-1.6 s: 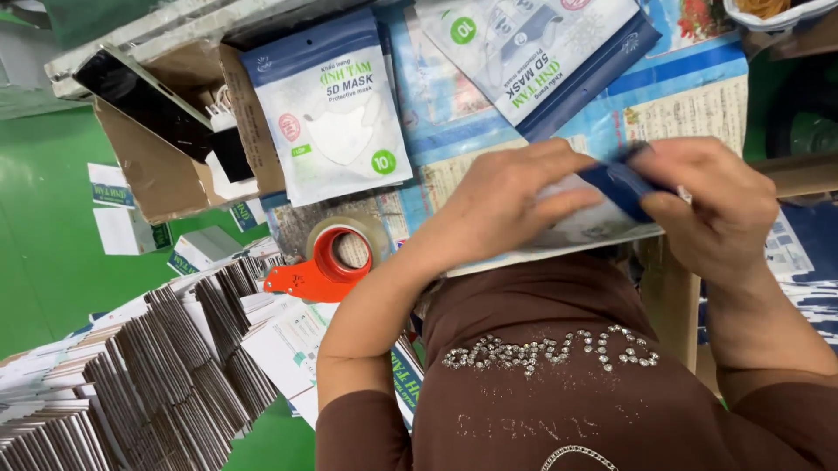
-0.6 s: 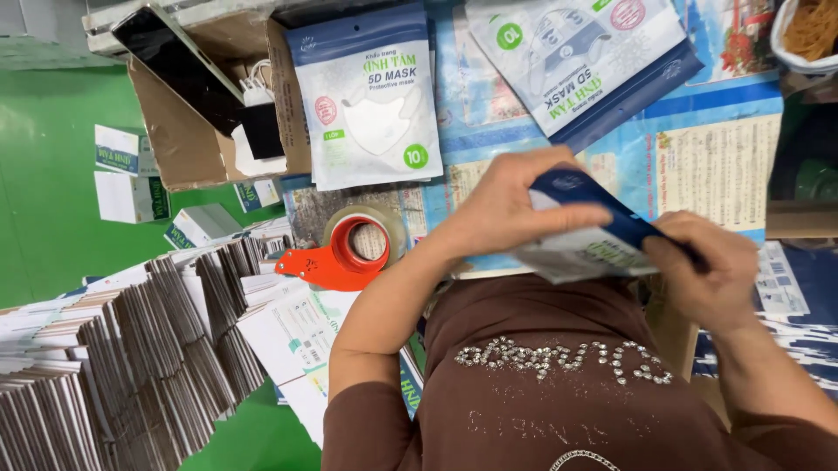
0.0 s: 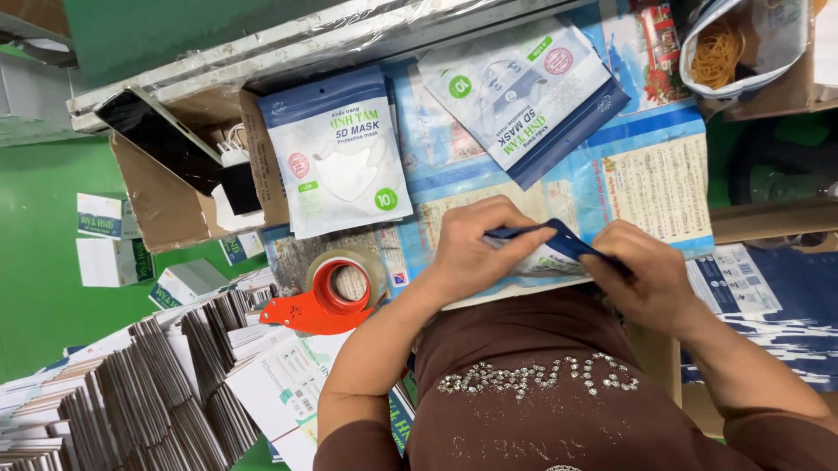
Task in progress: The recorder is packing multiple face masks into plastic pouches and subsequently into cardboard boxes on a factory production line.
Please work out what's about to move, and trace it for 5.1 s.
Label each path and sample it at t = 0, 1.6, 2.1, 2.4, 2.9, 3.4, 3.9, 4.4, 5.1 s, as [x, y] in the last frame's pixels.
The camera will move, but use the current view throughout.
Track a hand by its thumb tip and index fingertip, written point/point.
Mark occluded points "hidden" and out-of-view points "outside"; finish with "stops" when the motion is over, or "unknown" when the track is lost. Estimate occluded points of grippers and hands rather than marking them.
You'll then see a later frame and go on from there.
blue and white mask pouch: [550, 254] [314, 152] stops
blue and white mask pouch: [521, 94] [521, 94] [521, 94] [521, 94] [521, 94] [521, 94] [554, 86] [551, 138] [583, 242]
bunch of white face masks: hidden hidden [542, 212] [544, 230] [567, 293] [665, 156] [636, 150] [651, 183] hidden
left hand: [546, 233]/[532, 227] [458, 169]/[384, 105] [517, 241]/[507, 192] [520, 282]/[524, 236] [529, 279]/[553, 257] [549, 149]/[553, 140] [554, 153]/[561, 137] [576, 207]/[575, 191] [606, 266]/[604, 193]

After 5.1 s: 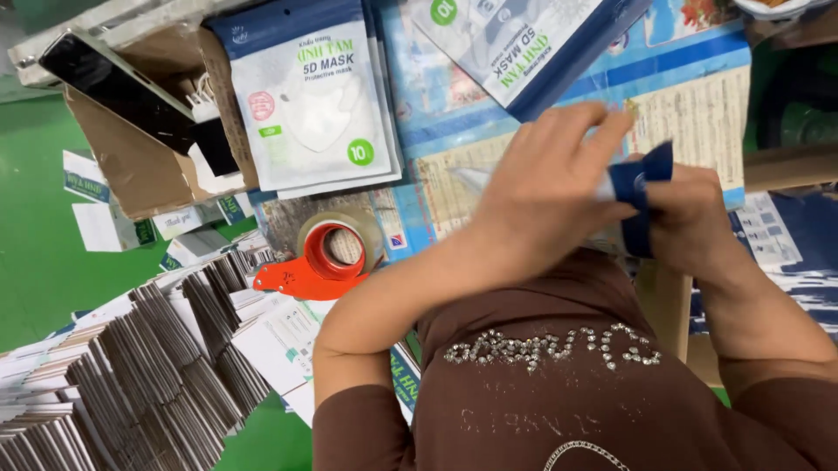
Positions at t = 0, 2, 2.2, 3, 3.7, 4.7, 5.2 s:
blue and white mask pouch: [609, 196] [308, 105] stops
blue and white mask pouch: [524, 37] [524, 37] [524, 37] [524, 37] [524, 37] [562, 42] [585, 109]
bunch of white face masks: hidden hidden hidden [589, 190] [609, 226] [668, 115] [647, 196]
left hand: [633, 223]/[638, 138] [400, 133]/[356, 95] [493, 129]/[412, 52] [535, 246]/[548, 195] [571, 204]/[592, 167] [582, 85]/[578, 80] [642, 191]/[625, 151]

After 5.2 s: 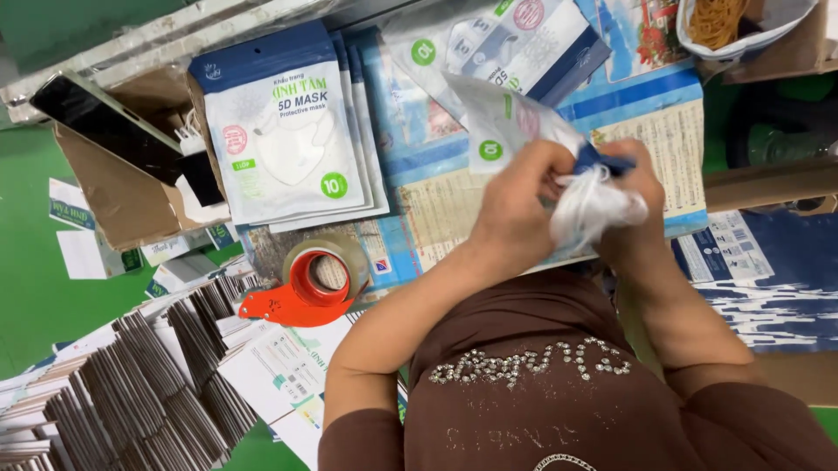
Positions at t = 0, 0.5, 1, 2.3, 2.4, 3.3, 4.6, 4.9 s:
blue and white mask pouch: [530, 131] [571, 234] [566, 241] [549, 219] [533, 217] [302, 271] stops
printed cardboard mask box: hidden hidden hidden hidden hidden hidden outside [279, 438]
left hand: [585, 203]/[564, 169] [603, 256]/[599, 187] [575, 223]/[568, 217] [509, 230]/[494, 186] [490, 224]/[463, 181] [232, 319]/[233, 330] outside [314, 469]/[287, 449]
right hand: [568, 195]/[578, 177] [591, 235]/[588, 234] [597, 225]/[598, 216] [661, 205]/[658, 211] [659, 186]/[644, 196] [439, 272]/[425, 260] [366, 402]/[344, 368] [252, 407]/[219, 370]

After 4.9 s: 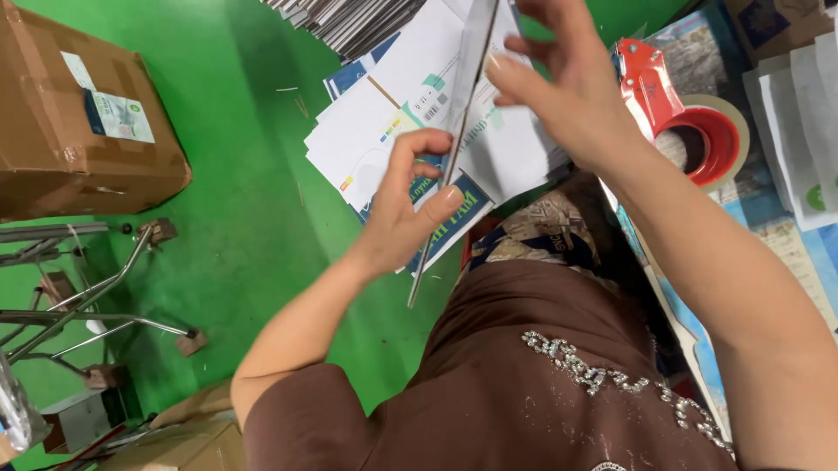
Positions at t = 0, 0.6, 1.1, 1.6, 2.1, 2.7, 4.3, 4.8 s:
printed cardboard mask box: [461, 131] [441, 119] [462, 156] [487, 143] [508, 124] [523, 135] [478, 198] [480, 190]
red tape dispenser: [681, 124] [681, 124] [681, 124] [681, 124] [681, 124] [742, 153] [538, 170] [512, 144]
left hand: [458, 197]/[445, 144] [334, 108]/[317, 89] [495, 169]/[481, 96] [432, 173]/[378, 110] [474, 135]/[454, 36] [511, 74]/[471, 30] unknown
right hand: [494, 79]/outside [591, 169]/[585, 78] [527, 270]/[503, 216] [537, 196]/[583, 118] [540, 199]/[536, 136] [713, 205]/[763, 188] [557, 188]/[574, 134] [533, 150]/[538, 104]

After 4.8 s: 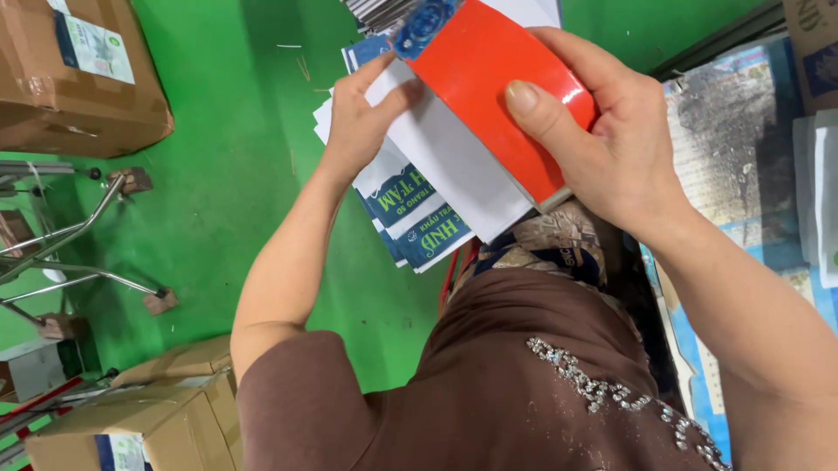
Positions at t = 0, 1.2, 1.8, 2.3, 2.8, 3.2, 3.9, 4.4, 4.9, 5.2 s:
bunch of white face masks: hidden hidden hidden hidden hidden outside [794, 305] outside outside outside
printed cardboard mask box: [458, 150] [339, 72] [404, 71] [556, 76] outside stops
red tape dispenser: [495, 94] [705, 23] stops
left hand: [420, 99]/[419, 55] [235, 80]/[253, 75] [272, 93]/[250, 54] [485, 98]/[469, 35] outside [817, 292]/outside [761, 288]/[804, 282] outside outside outside
right hand: [519, 100]/[527, 45] [568, 151]/[621, 43] [434, 186]/[429, 164] unknown

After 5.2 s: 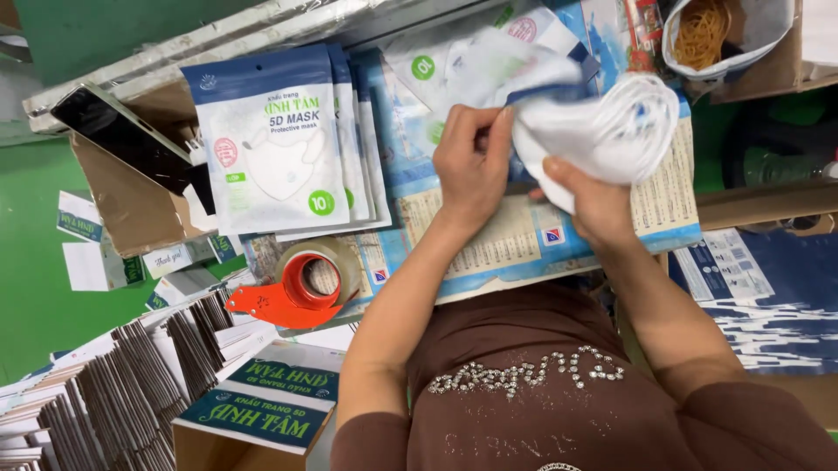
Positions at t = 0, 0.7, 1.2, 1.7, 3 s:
blue and white mask pouch: [267, 141] [267, 141] [267, 141] [267, 141] [499, 171]
blue and white mask pouch: [511, 81] [546, 195] [566, 253] [545, 246] [549, 285]
bunch of white face masks: [596, 137] [599, 231] hidden hidden hidden
left hand: [514, 124]/[508, 126] [585, 252]/[583, 217] [586, 243]/[582, 218] [534, 213]/[525, 199] [408, 287]/[326, 203]
right hand: [549, 163]/[553, 132] [579, 231]/[575, 198] [604, 233]/[602, 215] [604, 245]/[609, 241] [475, 253]/[462, 213]

